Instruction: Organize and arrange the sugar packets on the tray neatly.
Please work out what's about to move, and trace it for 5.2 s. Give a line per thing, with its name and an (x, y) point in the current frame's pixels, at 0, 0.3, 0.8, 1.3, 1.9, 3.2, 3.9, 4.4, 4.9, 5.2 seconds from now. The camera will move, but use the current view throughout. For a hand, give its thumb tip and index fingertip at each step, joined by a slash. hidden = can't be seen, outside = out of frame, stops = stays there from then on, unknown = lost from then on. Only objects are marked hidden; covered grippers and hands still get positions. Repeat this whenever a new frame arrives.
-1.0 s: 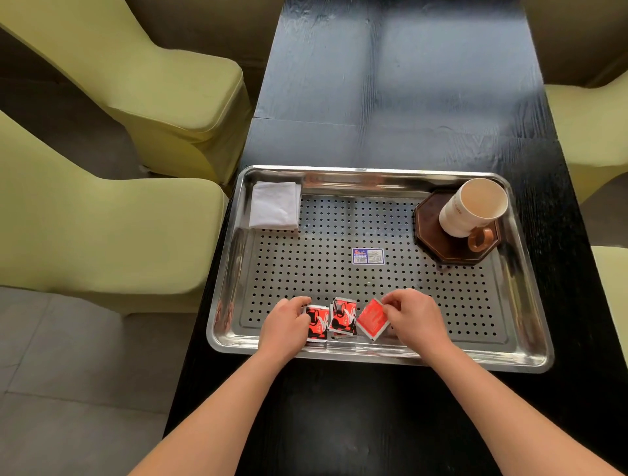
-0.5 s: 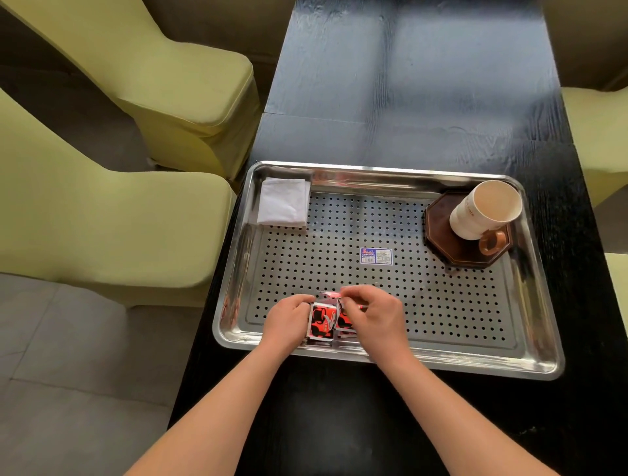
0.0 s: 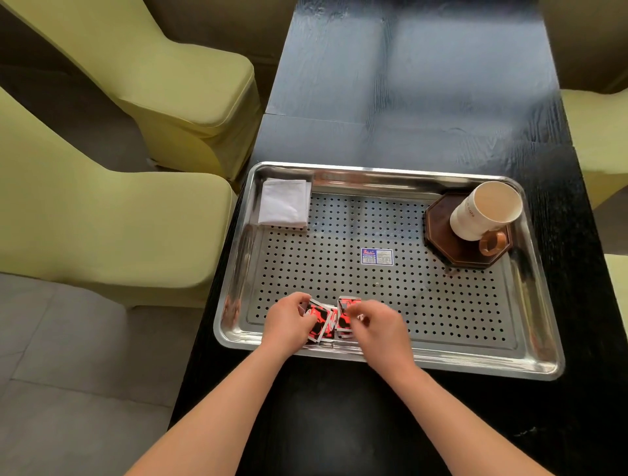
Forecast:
stack of red and black sugar packets: (347, 317) (349, 317) (347, 323) (353, 318) (358, 322) stops
left hand: (312, 312)/(311, 295) (315, 313)/(311, 293) (315, 315)/(312, 297) (320, 312)/(318, 303) (329, 312)/(322, 296) (326, 314)/(318, 290) (331, 314)/(324, 295) (321, 311)/(318, 298) stops
right hand: (351, 315)/(345, 307) (344, 310)/(345, 289) (340, 307)/(345, 300) (359, 314)/(363, 307) (362, 320)/(362, 297) (354, 308)/(367, 304) (355, 317)/(355, 305) (363, 314)/(368, 308) (362, 316)/(362, 299) (364, 314)/(365, 298)

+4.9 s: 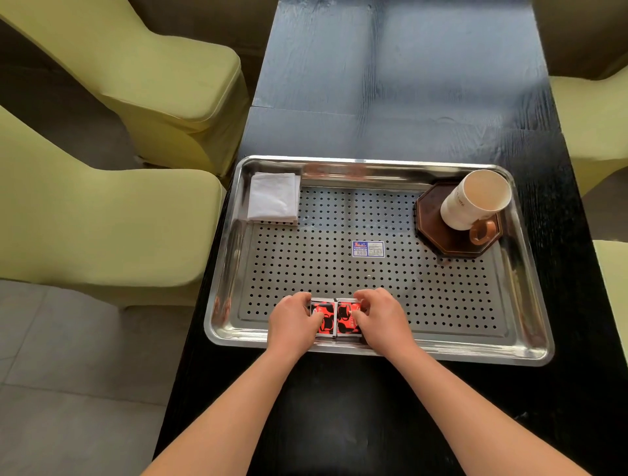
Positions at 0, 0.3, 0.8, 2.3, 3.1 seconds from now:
left hand: (319, 305)/(311, 293) (316, 306)/(308, 291) (308, 309)/(308, 306) (308, 309)/(305, 285) (307, 306)/(301, 275)
right hand: (354, 308)/(355, 291) (356, 307)/(357, 290) (356, 308)/(357, 296) (368, 319)/(363, 296) (369, 310)/(371, 293)

